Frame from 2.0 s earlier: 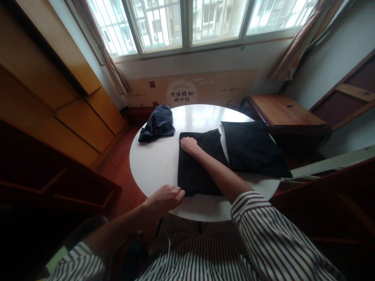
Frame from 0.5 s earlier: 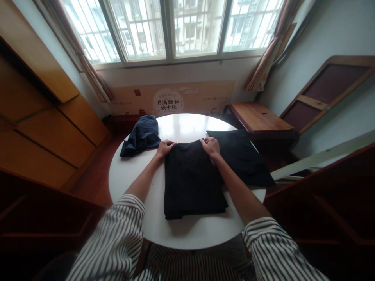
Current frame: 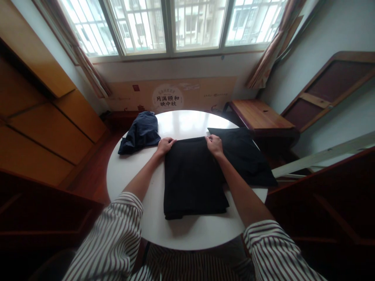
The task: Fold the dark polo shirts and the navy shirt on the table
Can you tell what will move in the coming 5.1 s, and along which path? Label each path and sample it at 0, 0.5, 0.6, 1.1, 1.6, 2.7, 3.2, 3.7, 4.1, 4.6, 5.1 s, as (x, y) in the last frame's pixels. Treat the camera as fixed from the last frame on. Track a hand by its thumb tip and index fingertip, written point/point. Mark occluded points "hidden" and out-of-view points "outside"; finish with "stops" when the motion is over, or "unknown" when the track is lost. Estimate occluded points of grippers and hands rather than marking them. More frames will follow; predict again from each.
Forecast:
left hand: (175, 141)/(174, 143) (177, 141)/(176, 142) (177, 141)/(176, 142) (177, 141)/(177, 143) (177, 141)/(176, 143) (204, 160)/(205, 149) (202, 148)/(204, 143) (204, 158)/(204, 150) (204, 231)/(206, 196) (166, 216)/(179, 210) (161, 221)/(178, 209)
right hand: (206, 137)/(206, 140) (207, 138)/(209, 133) (204, 138)/(206, 134) (171, 185)/(168, 171) (179, 226)/(172, 201) (160, 221)/(156, 202) (182, 204)/(181, 199) (224, 199)/(228, 209) (222, 199)/(228, 206) (182, 147)/(181, 148) (169, 143)/(168, 144)

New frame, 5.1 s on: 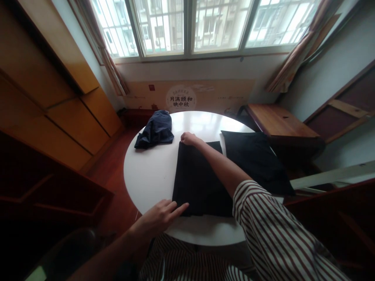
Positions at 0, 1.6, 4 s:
black polo shirt: (202, 178) (204, 177) (258, 158)
left hand: (172, 213)/(189, 204) (186, 189)/(174, 171) (257, 179)/(255, 173)

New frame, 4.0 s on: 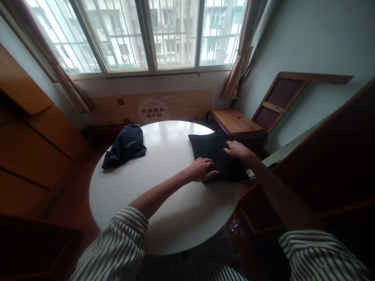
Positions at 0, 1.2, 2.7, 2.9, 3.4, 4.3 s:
navy button-up shirt: (126, 145) (126, 145) (126, 145) (126, 145) (124, 146) (157, 162)
left hand: (218, 173)/(217, 168) (216, 167)/(211, 171) (241, 228)/(242, 227) (206, 202)/(208, 203) (149, 154)/(147, 151) (159, 149)/(161, 150)
right hand: (220, 151)/(221, 146) (235, 167)/(233, 170) (187, 142)/(188, 139) (183, 148)/(183, 141) (159, 182)/(157, 172) (172, 166)/(166, 162)

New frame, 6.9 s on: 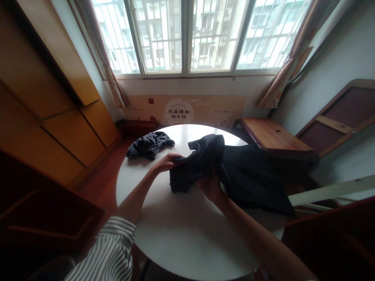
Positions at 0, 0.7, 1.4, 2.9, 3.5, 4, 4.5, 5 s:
navy button-up shirt: (198, 162) (181, 174) (181, 187) (181, 191) (180, 185) (185, 167) (192, 172) (194, 173)
left hand: (182, 160)/(184, 157) (183, 154)/(186, 155) (180, 156)/(180, 154) (178, 159)/(176, 168) (181, 164)/(181, 162) unknown
right hand: (210, 163)/(198, 166) (186, 185)/(189, 187) (207, 165)/(216, 156) (202, 186)/(202, 185) (207, 171)/(200, 168) (206, 168)/(209, 173) (207, 172)/(205, 170) (207, 176)/(210, 179)

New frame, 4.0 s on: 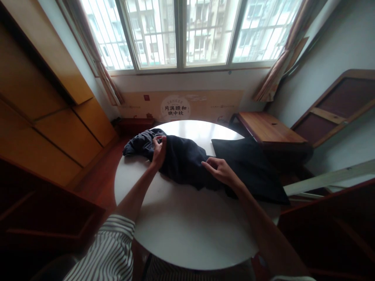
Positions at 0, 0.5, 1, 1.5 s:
navy button-up shirt: (183, 162) (190, 168) (192, 168) (194, 178)
right hand: (204, 163)/(207, 167) (205, 167)/(203, 165) (205, 171)/(208, 173) (202, 172)/(197, 162)

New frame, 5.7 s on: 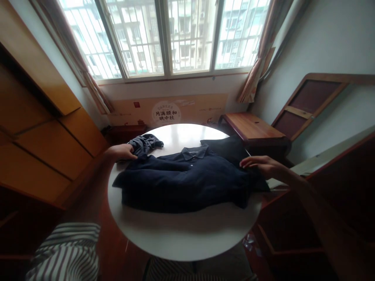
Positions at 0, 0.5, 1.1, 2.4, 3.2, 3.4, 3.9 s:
navy button-up shirt: (185, 181) (185, 182) (172, 149) (179, 169) (180, 171) (179, 171) (179, 176)
left hand: (140, 158)/(135, 155) (169, 163)/(164, 161) (159, 113)/(157, 107) (167, 192)/(173, 186) (144, 190)/(146, 185) (147, 216)/(156, 205) (137, 216)/(138, 219)
right hand: (249, 166)/(241, 167) (207, 152)/(207, 149) (201, 112)/(204, 104) (203, 194)/(202, 173) (227, 204)/(221, 189) (231, 199)/(218, 189) (233, 203)/(224, 205)

